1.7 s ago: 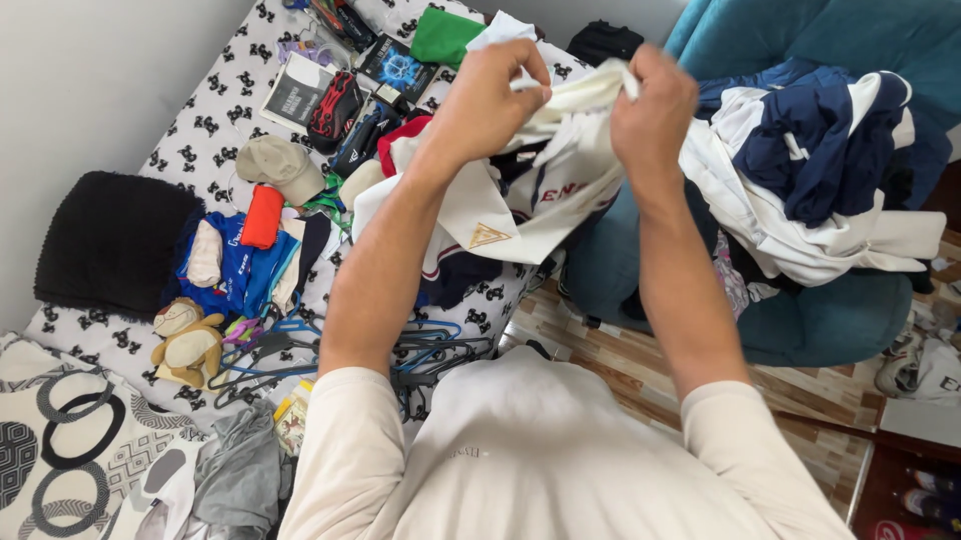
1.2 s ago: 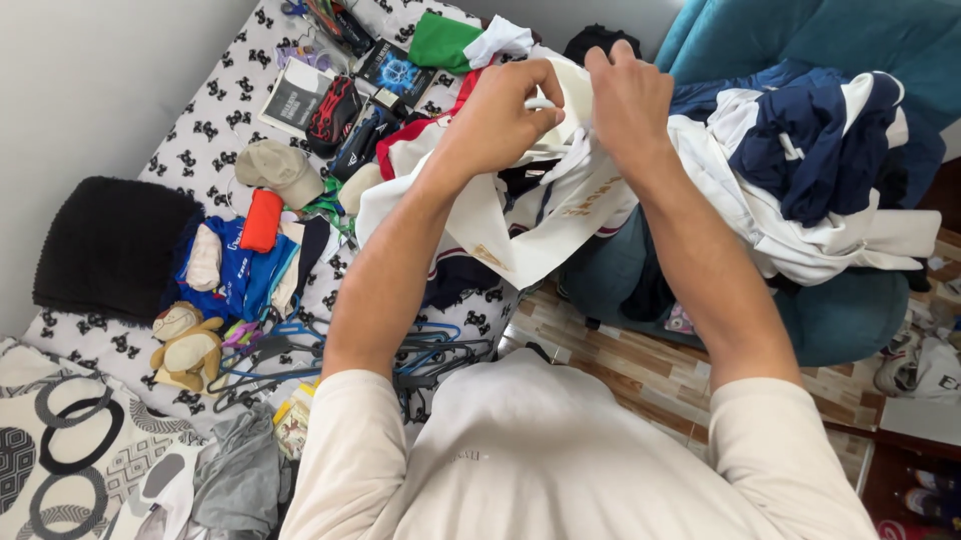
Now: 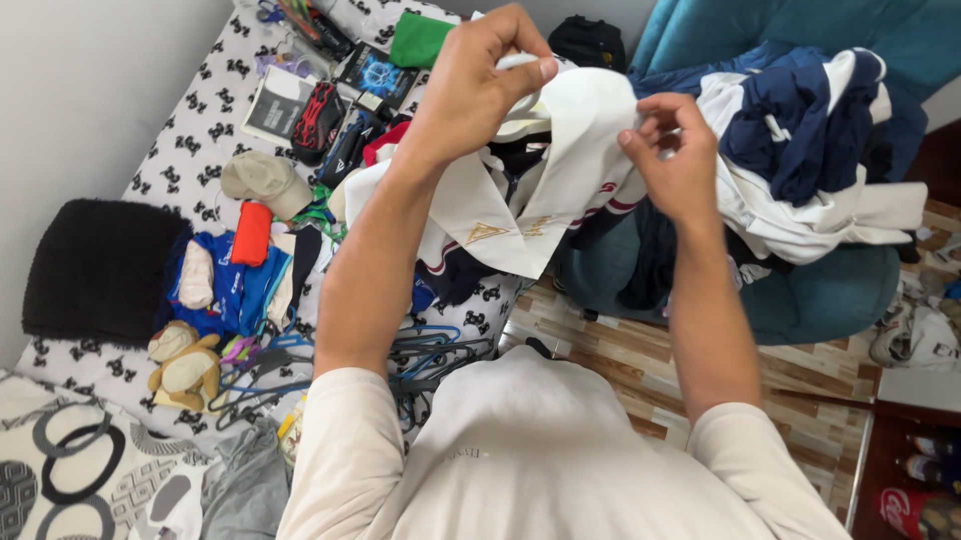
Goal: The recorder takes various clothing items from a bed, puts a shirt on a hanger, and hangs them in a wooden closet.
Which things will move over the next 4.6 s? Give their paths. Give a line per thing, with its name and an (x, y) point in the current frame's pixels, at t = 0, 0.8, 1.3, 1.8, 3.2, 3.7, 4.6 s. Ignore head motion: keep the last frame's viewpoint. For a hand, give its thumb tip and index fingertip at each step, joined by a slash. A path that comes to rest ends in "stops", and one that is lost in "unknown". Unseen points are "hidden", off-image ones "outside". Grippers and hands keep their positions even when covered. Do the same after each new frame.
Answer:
white and navy jacket on a white hanger: (518, 195) (710, 273) (816, 369) outside outside outside outside
cream stole with gold embroidery: (533, 218) (687, 307) (778, 379) (920, 461) outside outside outside
left hand: (552, 66)/(535, 66) (894, 168)/(870, 160) outside outside outside outside outside
right hand: (626, 132)/(650, 103) (839, 261)/(886, 221) (902, 317)/(930, 337) outside outside outside outside

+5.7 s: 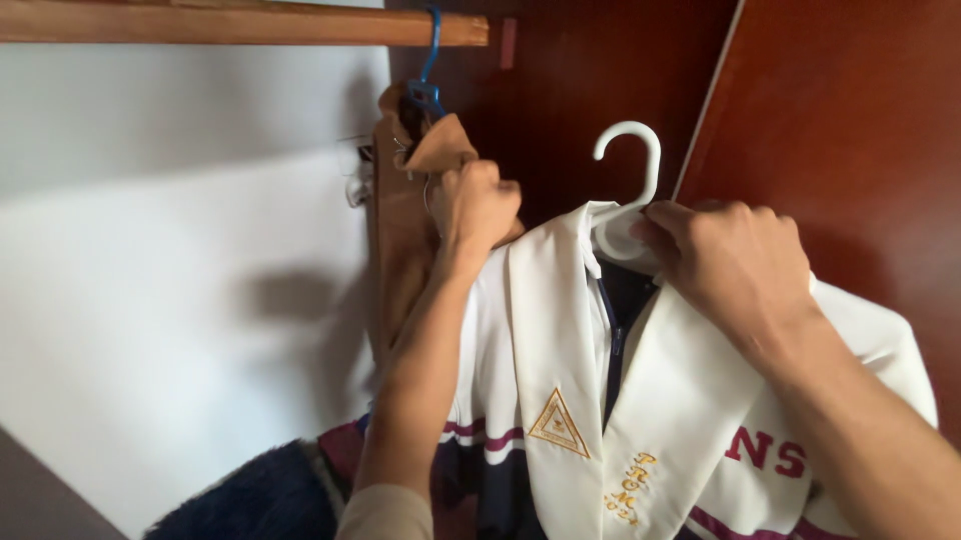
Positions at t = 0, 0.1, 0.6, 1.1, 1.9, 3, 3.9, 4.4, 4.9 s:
white and navy jacket on a white hanger: (616, 382) (618, 395) (640, 397) (630, 399) (577, 407) (517, 368) (572, 366) hidden hidden
cream stole with gold embroidery: (608, 435) (611, 447) (629, 441) (587, 423) (507, 372) (448, 316) (549, 300) hidden hidden
brown jacket on a blue hanger: (417, 233) (417, 236) (394, 248) (371, 284) (402, 388) (308, 394) (308, 394) hidden hidden
left hand: (501, 181)/(495, 188) (486, 191)/(479, 201) (444, 249)/(434, 232) (429, 330)/(425, 313) (430, 229)/(405, 212) (395, 271)/(351, 246) outside outside outside
right hand: (641, 235)/(653, 220) (641, 240)/(655, 226) (662, 233)/(674, 209) (630, 224)/(639, 203) (518, 217)/(516, 212) (467, 256)/(457, 207) outside outside unknown

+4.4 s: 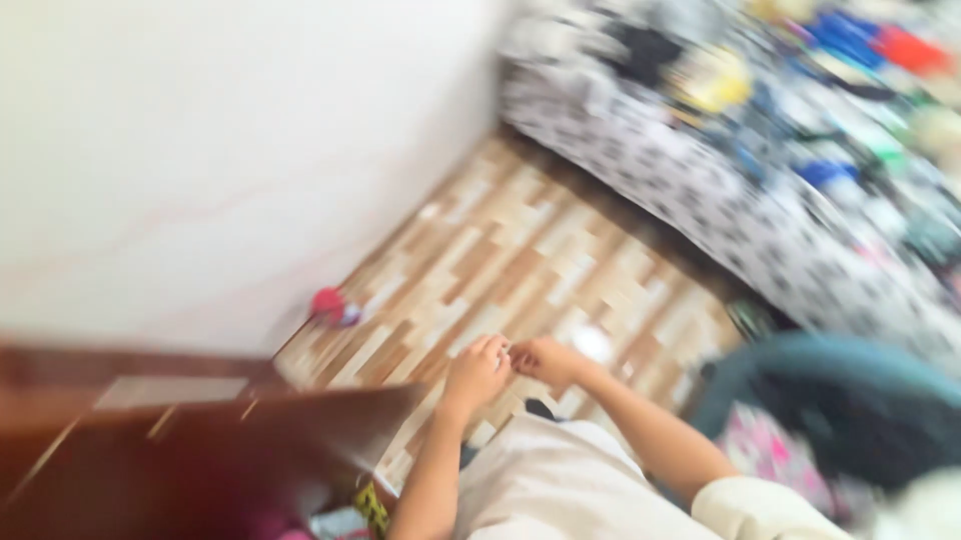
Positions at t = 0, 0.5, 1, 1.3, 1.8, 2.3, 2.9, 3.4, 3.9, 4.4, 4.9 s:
red and white Santa hat: hidden hidden hidden hidden (960, 219) (960, 219) outside outside (922, 183) (933, 141) (910, 186)
left hand: (504, 354)/(504, 347) (565, 326)/(564, 321) (584, 263)/(581, 268) (647, 263)/(645, 267) (697, 234)/(692, 239) (773, 244)/(768, 247) outside (929, 171)/(946, 176) (914, 154)/(904, 165) (911, 110)/(905, 123) (870, 157)/(864, 166)
right hand: (518, 369)/(513, 363) (667, 393)/(663, 398) (685, 389)/(678, 390) (701, 374)/(696, 372) (781, 340)/(775, 339) (784, 333)/(779, 331) (835, 306)/(829, 306) (957, 197)/outside outside outside/(951, 195) outside

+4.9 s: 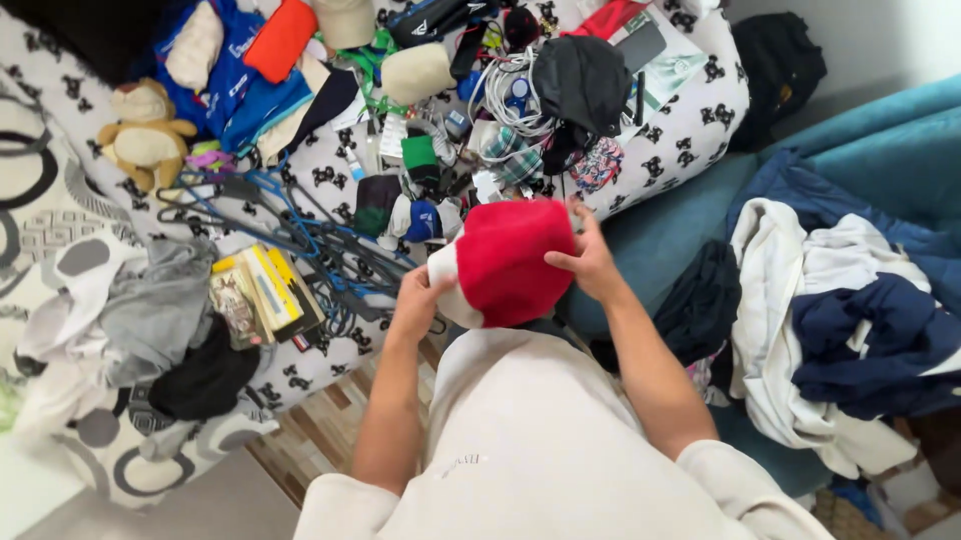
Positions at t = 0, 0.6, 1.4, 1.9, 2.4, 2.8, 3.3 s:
red and white Santa hat: (506, 262) (536, 273) (586, 236) (602, 227) (627, 270) (705, 351) outside
left hand: (454, 281)/(457, 263) (511, 305)/(506, 287) (539, 282)/(519, 198) (533, 293)/(530, 229) (564, 309)/(559, 264) (644, 378)/(672, 345) outside
right hand: (551, 253)/(562, 206) (598, 274)/(602, 241) (628, 274)/(629, 205) (618, 277)/(632, 225) (623, 325)/(651, 307) (697, 410)/(727, 395) outside/(742, 512)

